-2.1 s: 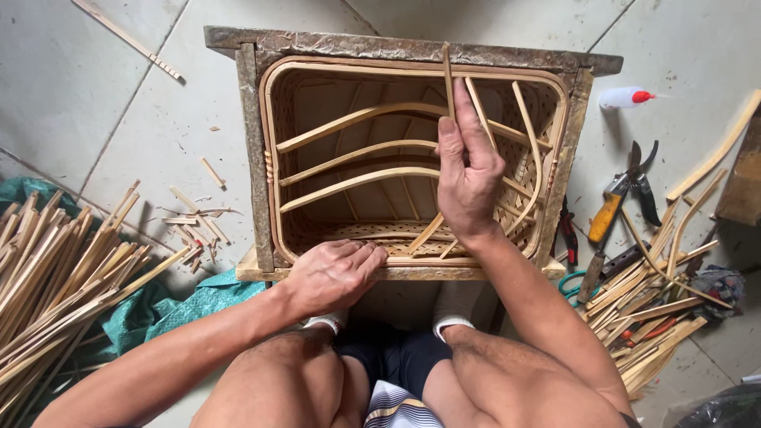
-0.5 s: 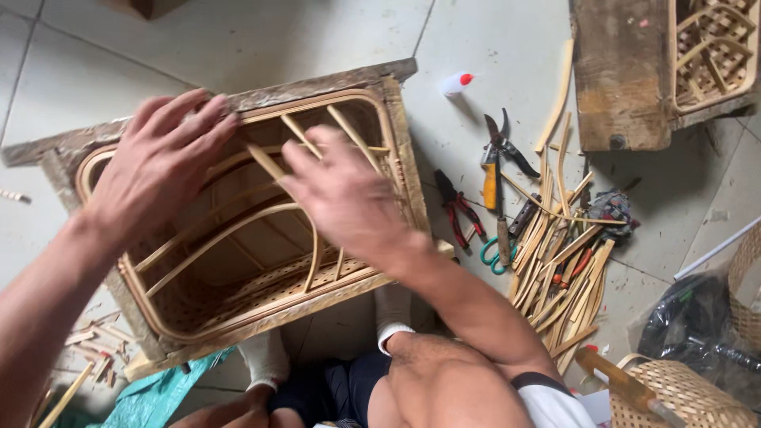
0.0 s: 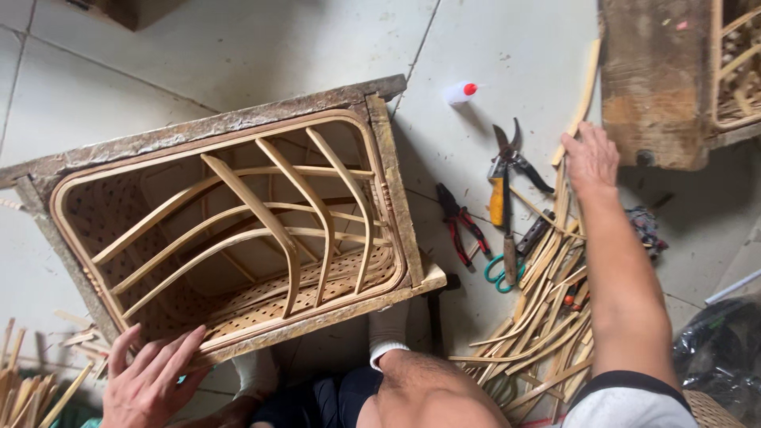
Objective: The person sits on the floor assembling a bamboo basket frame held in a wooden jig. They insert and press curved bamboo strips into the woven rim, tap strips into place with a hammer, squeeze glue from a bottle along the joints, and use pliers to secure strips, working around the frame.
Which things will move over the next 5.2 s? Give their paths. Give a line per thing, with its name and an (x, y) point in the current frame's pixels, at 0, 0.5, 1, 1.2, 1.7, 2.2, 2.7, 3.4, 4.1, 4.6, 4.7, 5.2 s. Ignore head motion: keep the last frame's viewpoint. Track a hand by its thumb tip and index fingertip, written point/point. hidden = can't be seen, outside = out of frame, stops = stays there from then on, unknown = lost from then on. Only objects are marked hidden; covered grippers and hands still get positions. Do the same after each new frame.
curved bamboo strip: (583, 107) (451, 154) (252, 226) (252, 221) (248, 223) (250, 237) (246, 250) (226, 240) stops
curved bamboo strip: (567, 188) (567, 188) (567, 188) (567, 188) (567, 188) (567, 188) (567, 188) (576, 175) (196, 241) (202, 237) (203, 237) (200, 244)
left hand: (200, 363)/(197, 324) (236, 350)/(227, 315) (250, 347)/(250, 316) (249, 345)/(247, 316) (203, 259)/(203, 231) (184, 163)/(203, 128) (152, 179)/(184, 149) (224, 359)/(215, 319) (227, 352)/(217, 316) (230, 352)/(226, 321) (232, 356)/(222, 321) (145, 163)/(147, 128)

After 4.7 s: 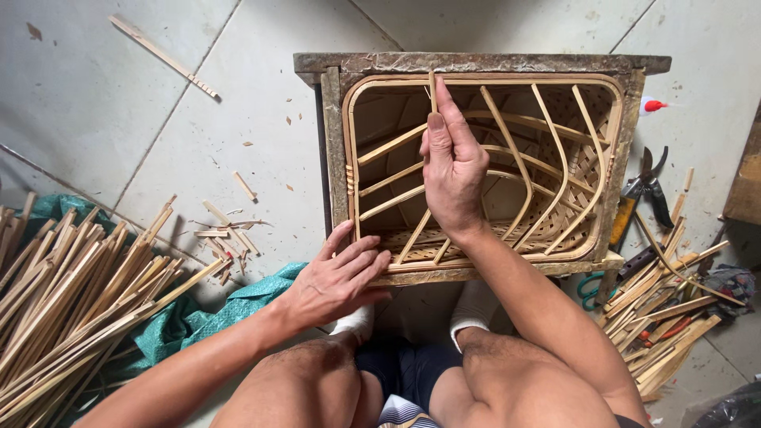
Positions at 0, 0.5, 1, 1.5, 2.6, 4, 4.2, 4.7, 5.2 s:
curved bamboo strip: (435, 170) (427, 176) (421, 183) (419, 173) stops
dark ball-peen hammer: (533, 304) (533, 304) (533, 304) (533, 304) (583, 319) (371, 262) (369, 211) (649, 180) (613, 293)
left hand: (379, 288)/(386, 253) (381, 88)/(409, 57) (362, 100)/(396, 78) (357, 322)/(401, 280) (391, 331)/(426, 272) (287, 224)/(325, 203) (290, 222)/(328, 202) (353, 225)/(308, 165) (393, 133)/(385, 81)
right hand: (429, 122)/(437, 82) (403, 120)/(406, 81) (389, 129)/(393, 93) (721, 263)/(722, 244) (568, 321)/(583, 293) (379, 286)/(362, 243) (369, 234)/(354, 185) (602, 192)/(611, 163) (597, 296)/(612, 277)

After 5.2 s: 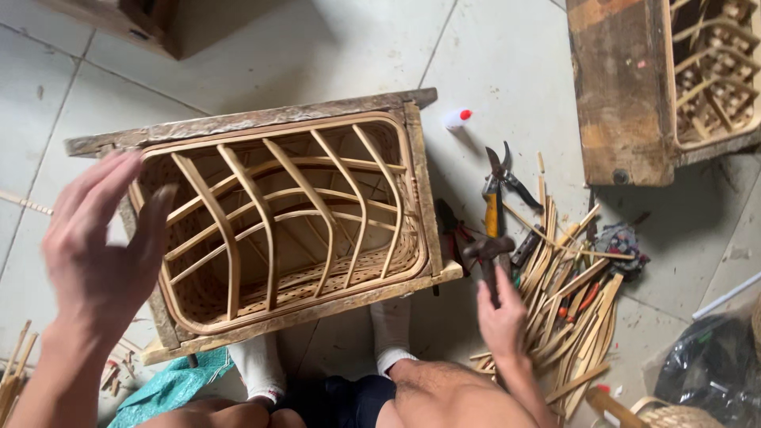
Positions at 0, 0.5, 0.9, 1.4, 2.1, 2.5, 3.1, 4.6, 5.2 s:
wooden jig holding a woven basket: (279, 224) (279, 224) (279, 224) (279, 224) (279, 224) (279, 224) (279, 224) (279, 224) (220, 177)
dark ball-peen hammer: (491, 276) (442, 309) (415, 306) stops
red and black pliers: (453, 232) (453, 232) (450, 227) (434, 209) (370, 164) (366, 160) (374, 172) (456, 198) (451, 198)
left hand: (173, 204)/(142, 166) (328, 136)/(324, 99) (321, 139)/(317, 101) (374, 112)/(378, 100) (383, 122)/(379, 113) (380, 119)/(381, 111) (382, 116)/(381, 107) (238, 339)/(229, 309) (160, 267)/(130, 248)
right hand: (484, 283)/(492, 261) (435, 304)/(445, 285) (462, 252)/(468, 215) (462, 235)/(435, 232) (393, 179)/(375, 189) (383, 181)/(369, 187) (403, 188)/(386, 201) (449, 220)/(469, 208) (411, 156)/(408, 127)

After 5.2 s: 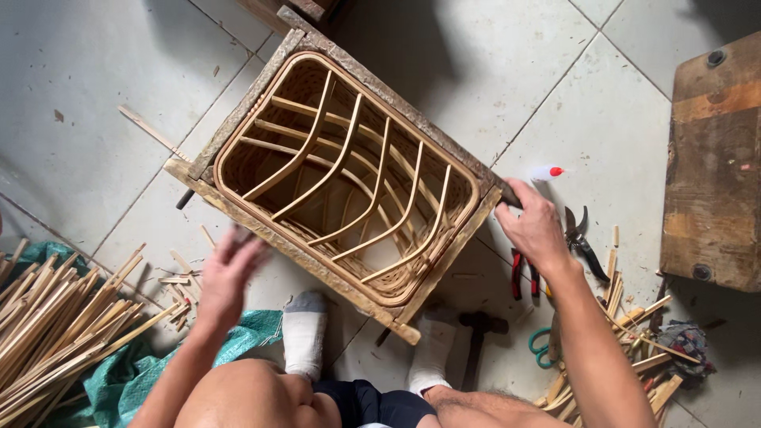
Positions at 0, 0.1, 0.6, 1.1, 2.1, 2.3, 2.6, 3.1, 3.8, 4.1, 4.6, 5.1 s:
wooden jig holding a woven basket: (345, 178) (338, 182) (361, 219) (386, 167) stops
dark ball-peen hammer: (478, 340) (478, 340) (478, 340) (478, 340) (527, 295) (514, 283) (495, 319) (340, 309) (387, 291) (382, 325) (479, 333) (519, 309)
left hand: (258, 239)/(236, 216) (279, 248)/(270, 228) (297, 258)/(272, 214) (310, 175)/(295, 132) (321, 279)/(308, 228) (322, 278)/(311, 232) (319, 272)/(310, 233) (277, 253)/(314, 244) (307, 274)/(305, 245) (302, 274)/(292, 243) (348, 310)/(354, 276) (340, 306)/(338, 273)
right hand: (500, 204)/(504, 177) (496, 219)/(497, 195) (488, 315)/(495, 289) (490, 317)/(495, 306) (521, 308)/(517, 298) (511, 293)/(509, 277) (489, 325)/(491, 309) (359, 320)/(348, 282) (404, 305)/(394, 276) (401, 339)/(390, 302) (484, 342)/(483, 314) (517, 319)/(519, 308)

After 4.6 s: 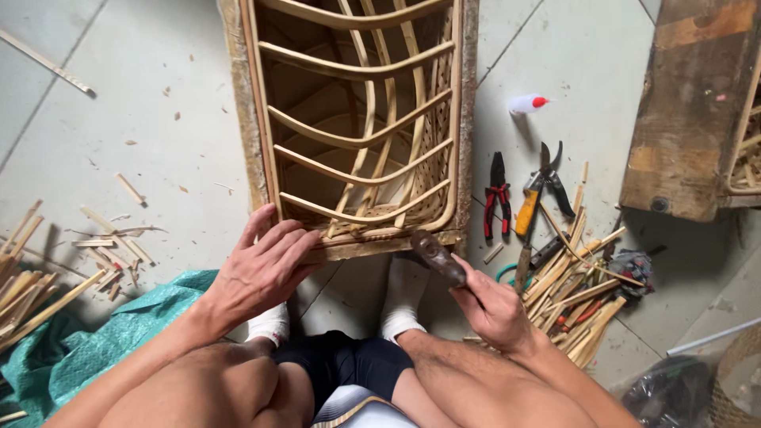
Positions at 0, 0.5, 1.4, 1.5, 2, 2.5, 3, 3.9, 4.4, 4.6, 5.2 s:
dark ball-peen hammer: (459, 278) (499, 251) (349, 252) (426, 231) (540, 119) (509, 24) (471, 269) (458, 250) stops
red and black pliers: (497, 194) (497, 194) (497, 194) (497, 194) (497, 194) (497, 194) (497, 194) (505, 190) (397, 0) outside outside
left hand: (315, 264)/(319, 227) (306, 261)/(301, 225) (265, 221)/(267, 208) (293, 243)/(291, 218) (278, 199)/(254, 154) (269, 185)/(248, 142) (306, 273)/(310, 233) (292, 269)/(287, 231) outside outside outside
right hand: (459, 285)/(459, 257) (491, 259)/(493, 249) (372, 266)/(364, 228) (429, 243)/(431, 213) (536, 138)/(523, 136) (502, 57)/(491, 60) (456, 275)/(470, 259) (496, 206)/(509, 197) (428, 62)/(424, 56) (366, 13)/(370, 16) (357, 2)/(361, 8)

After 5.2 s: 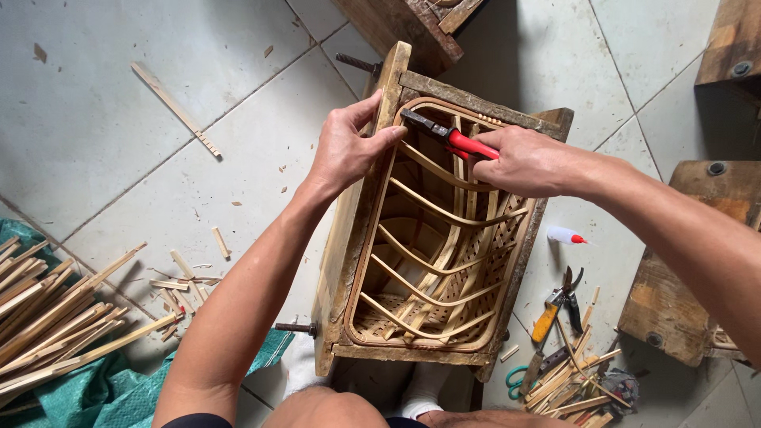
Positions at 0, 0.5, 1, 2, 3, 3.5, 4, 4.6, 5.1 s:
dark ball-peen hammer: (487, 357) (487, 357) (487, 357) (487, 357) (487, 357) (487, 357) (487, 357) (487, 357) (502, 364)
red and black pliers: (455, 140) (490, 155) (464, 144) (562, 208) (558, 280) (490, 367) (484, 363) (506, 307) (507, 307)
left hand: (403, 132)/(381, 86) (415, 132)/(387, 75) (411, 108)/(384, 39) (423, 118)/(451, 88) (325, 359)/(362, 339) (334, 372)/(380, 344) (330, 350)/(375, 338) (332, 299)/(323, 261) (332, 320)/(326, 276)
right hand: (478, 169)/(471, 163) (503, 186)/(482, 191) (474, 178)/(452, 185) (571, 243)/(544, 239) (542, 303)/(545, 306) (488, 375)/(506, 375) (495, 383)/(512, 385) (494, 328)/(509, 325) (477, 373)/(476, 369)

